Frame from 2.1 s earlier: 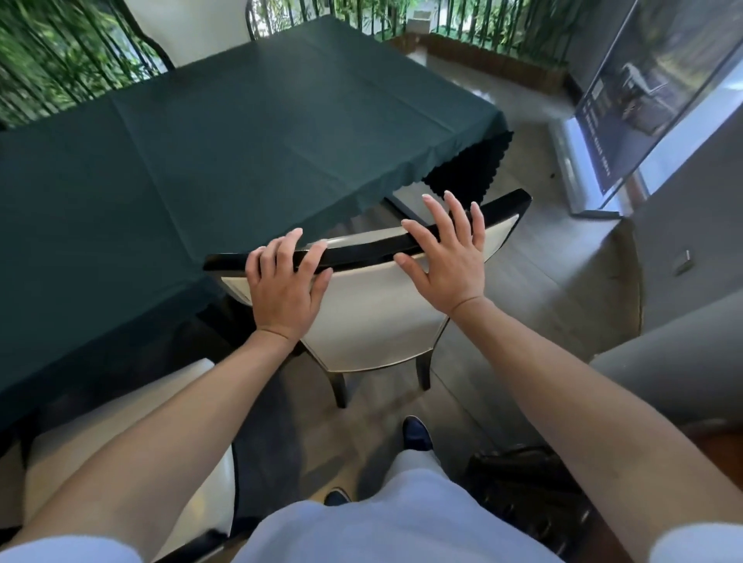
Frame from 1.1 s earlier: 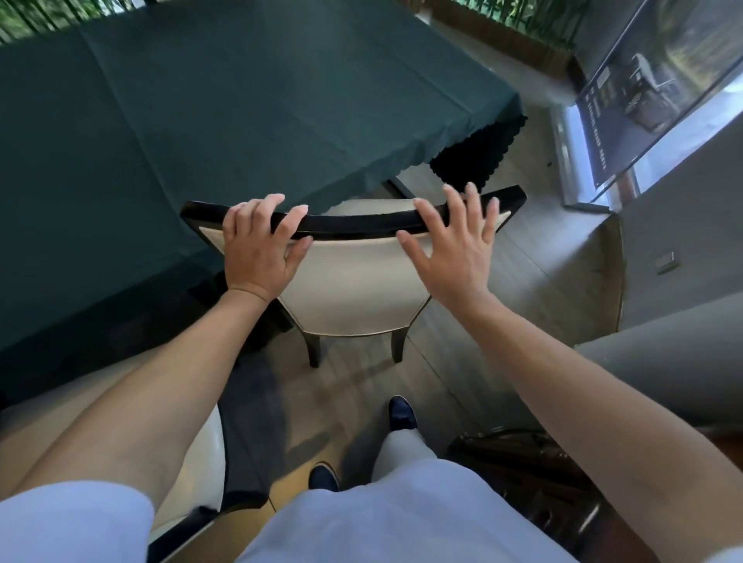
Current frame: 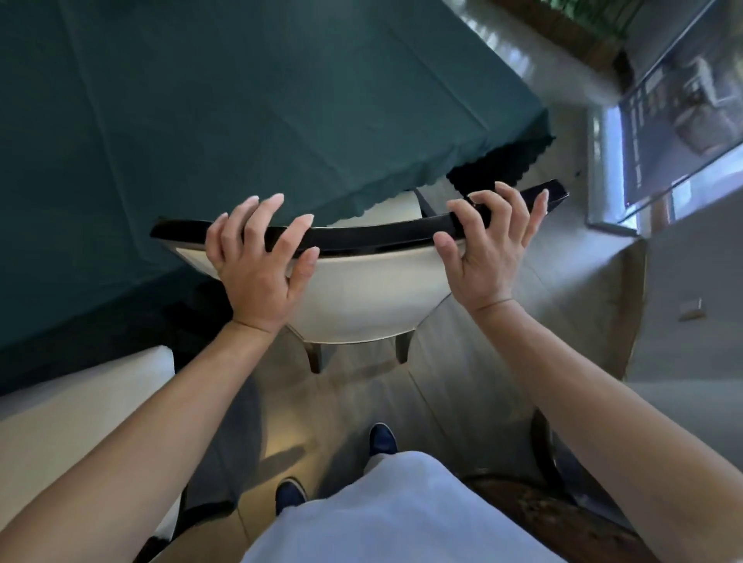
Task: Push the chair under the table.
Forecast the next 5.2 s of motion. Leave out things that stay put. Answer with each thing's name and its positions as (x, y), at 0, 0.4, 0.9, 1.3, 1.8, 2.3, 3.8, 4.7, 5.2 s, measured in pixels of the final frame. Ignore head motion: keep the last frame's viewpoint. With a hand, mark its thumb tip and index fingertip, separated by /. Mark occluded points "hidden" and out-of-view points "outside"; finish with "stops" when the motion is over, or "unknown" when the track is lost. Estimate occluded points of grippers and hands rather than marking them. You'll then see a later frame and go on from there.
white chair with black frame: (360, 290) (350, 297) (374, 290) (407, 257) (373, 240) (396, 206) (382, 221) stops
left hand: (303, 239)/(298, 212) (275, 247)/(272, 217) (340, 244)/(331, 223) (415, 184)/(404, 171) (347, 159)/(338, 141) (401, 119)/(384, 96) (284, 98)/(275, 75) outside unknown
right hand: (446, 218)/(460, 205) (416, 237)/(431, 218) (465, 221)/(471, 199) (519, 147)/(514, 129) (459, 138)/(460, 119) (491, 85)/(489, 68) (455, 41)/(452, 28) outside unknown

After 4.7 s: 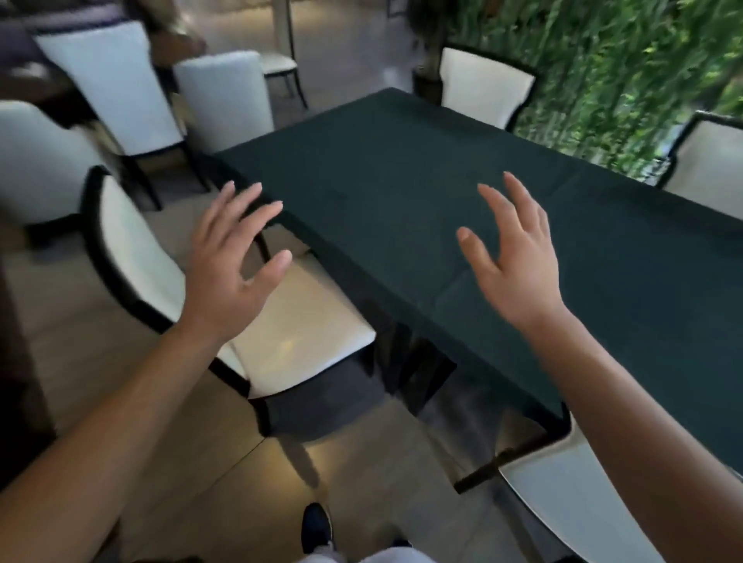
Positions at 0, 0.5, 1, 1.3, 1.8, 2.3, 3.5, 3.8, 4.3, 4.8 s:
white chair with black frame: (255, 331) (255, 331) (255, 331) (255, 331) (255, 331) (255, 331) (244, 332) (242, 334) (248, 329) (265, 317)
left hand: (283, 245)/(274, 204) (76, 210)/(56, 169) outside outside outside (12, 110)/(22, 88) (99, 214)/(121, 204) (98, 209)/(124, 204) (118, 201)/(138, 196) (146, 190)/(161, 186)
right hand: (464, 229)/(484, 189) (272, 178)/(281, 131) (117, 132)/(118, 89) (52, 123)/(46, 83) (12, 127)/(12, 92) (45, 90)/(63, 60) (102, 258)/(132, 255) (120, 257)/(144, 265) (133, 246)/(160, 247) (155, 232)/(183, 237)

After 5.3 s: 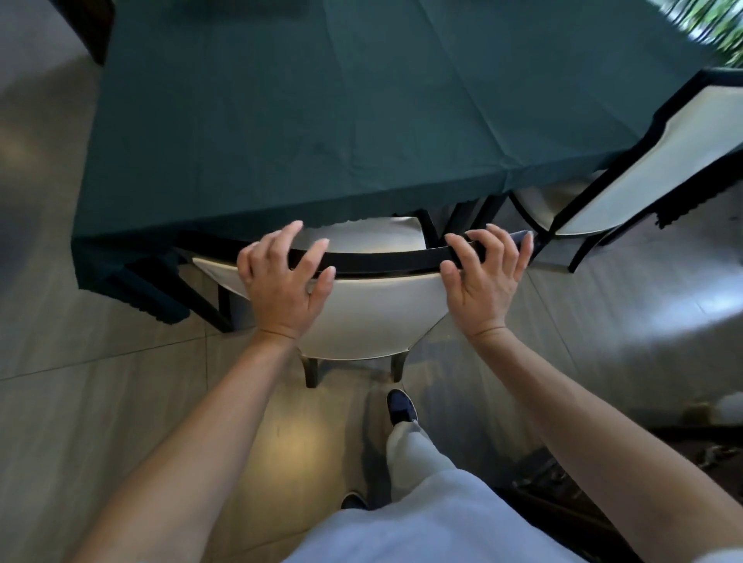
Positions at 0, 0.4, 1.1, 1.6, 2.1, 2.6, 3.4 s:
white chair with black frame: (362, 311) (350, 289) (349, 259) (359, 241) (370, 219) (380, 226) (367, 227)
left hand: (320, 258)/(312, 234) (305, 218)/(298, 190) (313, 171)/(305, 158) (341, 145)/(332, 137) (354, 118)/(343, 109) (368, 128)/(359, 116) (378, 123)/(357, 117)
right hand: (453, 249)/(457, 233) (429, 215)/(436, 201) (425, 170)/(432, 159) (444, 140)/(452, 123) (451, 104)/(458, 87) (466, 112)/(468, 103) (464, 112)/(468, 108)

